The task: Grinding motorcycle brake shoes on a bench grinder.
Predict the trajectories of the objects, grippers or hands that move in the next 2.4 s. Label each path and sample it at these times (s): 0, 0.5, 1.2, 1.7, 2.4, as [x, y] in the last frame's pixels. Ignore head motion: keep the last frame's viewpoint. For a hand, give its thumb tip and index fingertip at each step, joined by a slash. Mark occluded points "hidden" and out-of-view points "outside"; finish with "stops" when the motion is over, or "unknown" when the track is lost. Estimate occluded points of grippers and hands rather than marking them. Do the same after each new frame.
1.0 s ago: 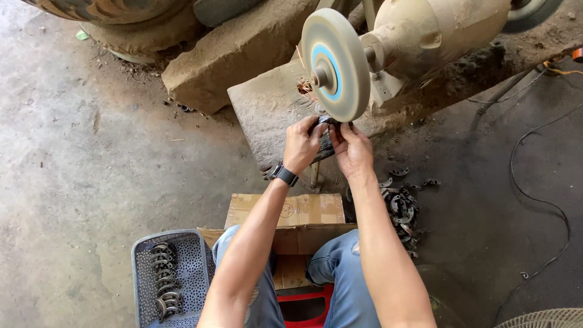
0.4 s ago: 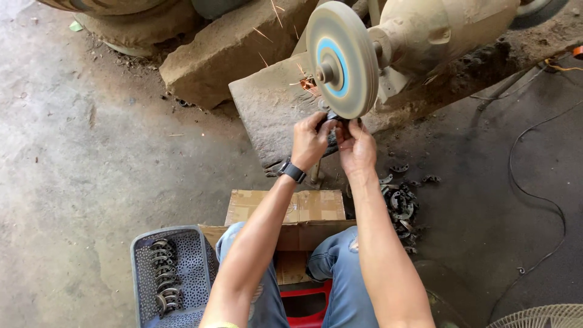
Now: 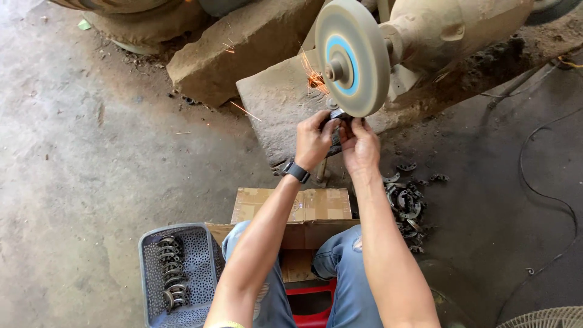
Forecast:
curved metal brake shoe: [340, 114] [335, 117] [350, 117] [324, 117] [348, 120]
left hand: [335, 120]/[333, 115] [331, 125]/[329, 121] [348, 124]/[347, 116] [313, 129]/[310, 117] [346, 124]/[341, 115]
right hand: [358, 116]/[354, 110] [352, 116]/[348, 110] [371, 114]/[368, 107] [337, 119]/[334, 112] [368, 115]/[366, 107]

